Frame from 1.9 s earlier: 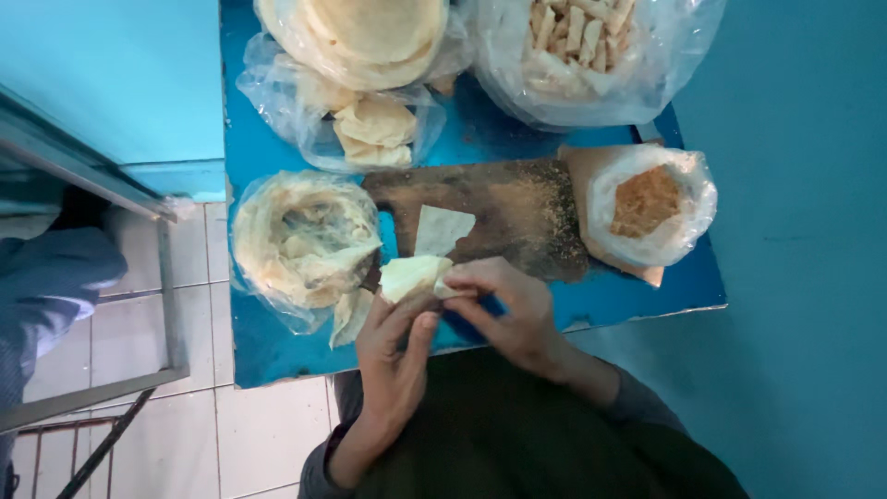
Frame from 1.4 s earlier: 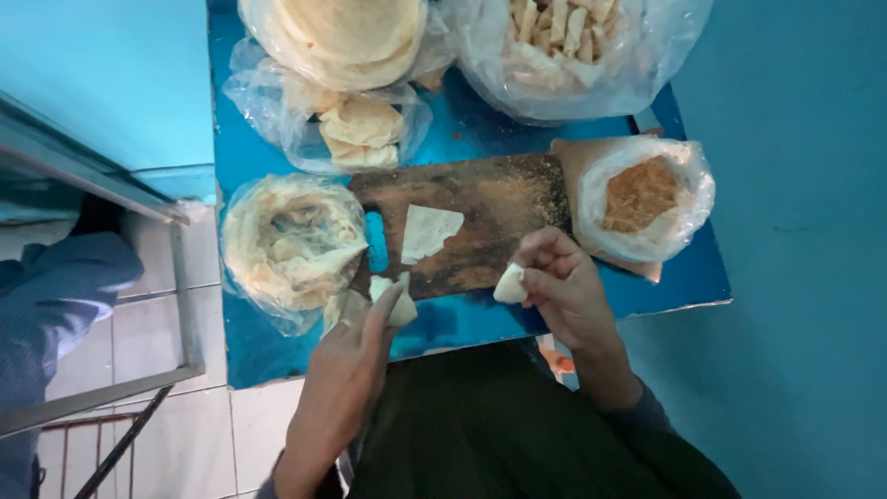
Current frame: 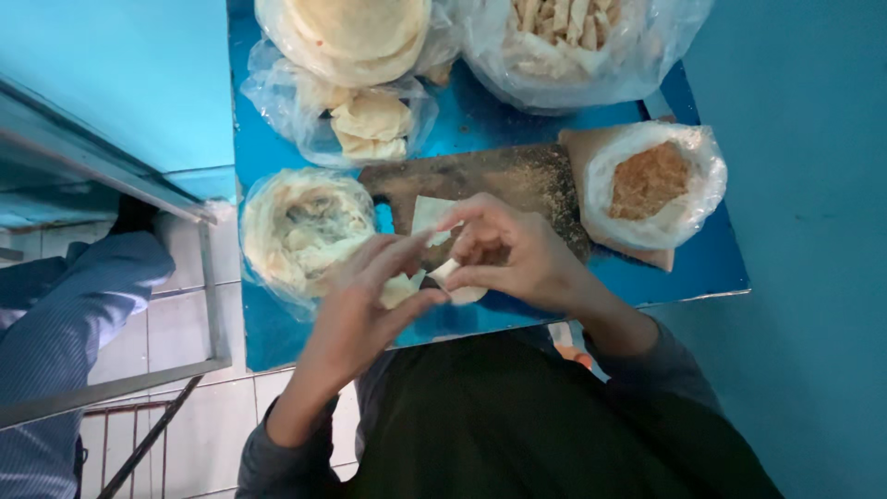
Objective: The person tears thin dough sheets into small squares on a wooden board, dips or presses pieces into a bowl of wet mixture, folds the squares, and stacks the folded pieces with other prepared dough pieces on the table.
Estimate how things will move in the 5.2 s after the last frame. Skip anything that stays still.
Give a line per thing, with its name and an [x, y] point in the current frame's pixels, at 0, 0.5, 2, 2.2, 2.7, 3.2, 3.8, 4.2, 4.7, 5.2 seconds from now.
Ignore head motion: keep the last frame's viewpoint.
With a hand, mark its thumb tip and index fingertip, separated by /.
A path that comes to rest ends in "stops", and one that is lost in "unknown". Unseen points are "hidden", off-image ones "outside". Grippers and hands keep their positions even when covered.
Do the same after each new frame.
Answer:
small thin dough wrapper piece: [459, 281] [420, 253] hidden hidden hidden [442, 233] [443, 237] [431, 234] [431, 235] [439, 240]
left hand: [433, 296]/[424, 238] [429, 270]/[427, 253] [461, 266]/[445, 239] [463, 268]/[447, 237] [465, 272]/[450, 245] [443, 264]/[428, 236] [440, 273]/[433, 241] [445, 272]/[438, 245] [444, 272]/[440, 247] [430, 269]/[434, 253]
right hand: [459, 279]/[447, 224] [447, 266]/[454, 200] [380, 212]/[343, 210] [387, 227]/[356, 221] [398, 240]/[381, 227] [467, 221]/[421, 206] [471, 218]/[413, 203] [422, 214]/[354, 192] [428, 203]/[402, 179] [647, 191]/[630, 163]

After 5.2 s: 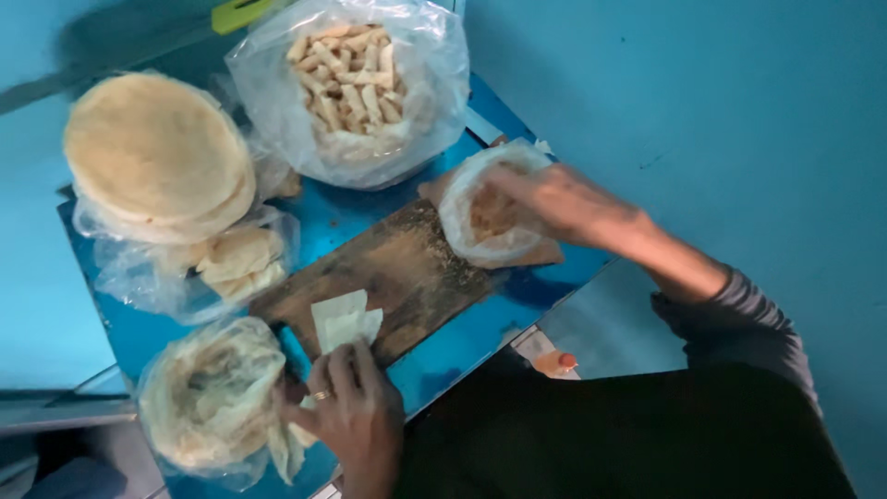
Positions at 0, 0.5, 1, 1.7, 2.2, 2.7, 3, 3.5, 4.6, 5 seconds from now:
small thin dough wrapper piece: [356, 328] [362, 324] [361, 326] [343, 341] [341, 343] [351, 332] [359, 323] [363, 321] [380, 335] [379, 335]
pinch of brown filling: hidden hidden [418, 263] hidden hidden [317, 355] [333, 356] stops
left hand: [360, 360]/[356, 342] [368, 366]/[363, 334] [374, 367]/[366, 334] [347, 381]/[330, 360] [345, 373]/[334, 362] [348, 368]/[338, 360] [349, 365]/[335, 355] [350, 352]/[343, 348] [364, 372]/[356, 356] [364, 380]/[354, 346]
right hand: [508, 203]/[481, 187] [499, 225]/[482, 194] [451, 239]/[445, 186] [360, 351]/[331, 324] [369, 358]/[331, 341] [362, 334]/[346, 311] [376, 304]/[353, 277] [391, 310]/[365, 286] [409, 321]/[383, 285] [407, 315]/[382, 281]

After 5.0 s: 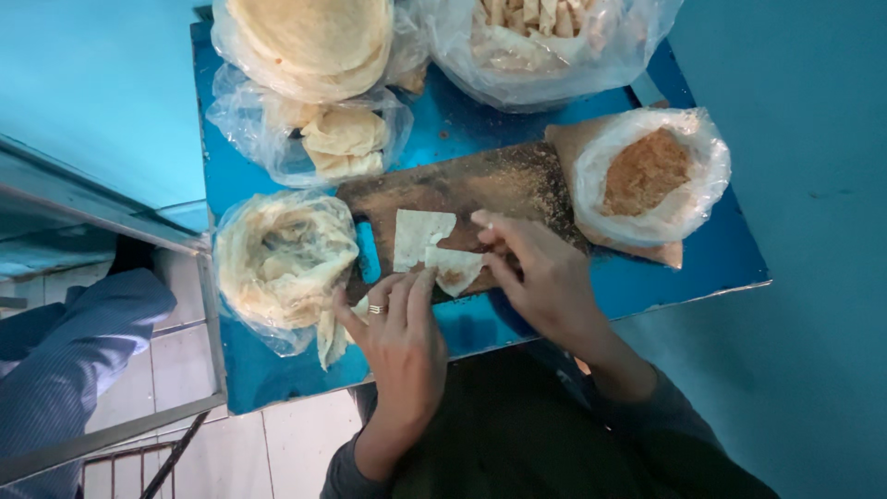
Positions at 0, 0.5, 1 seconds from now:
left hand: [421, 306]/[425, 269] [445, 284]/[439, 267] [445, 305]/[439, 280]
right hand: [487, 260]/[478, 215] [482, 266]/[477, 221] [461, 279]/[456, 249]

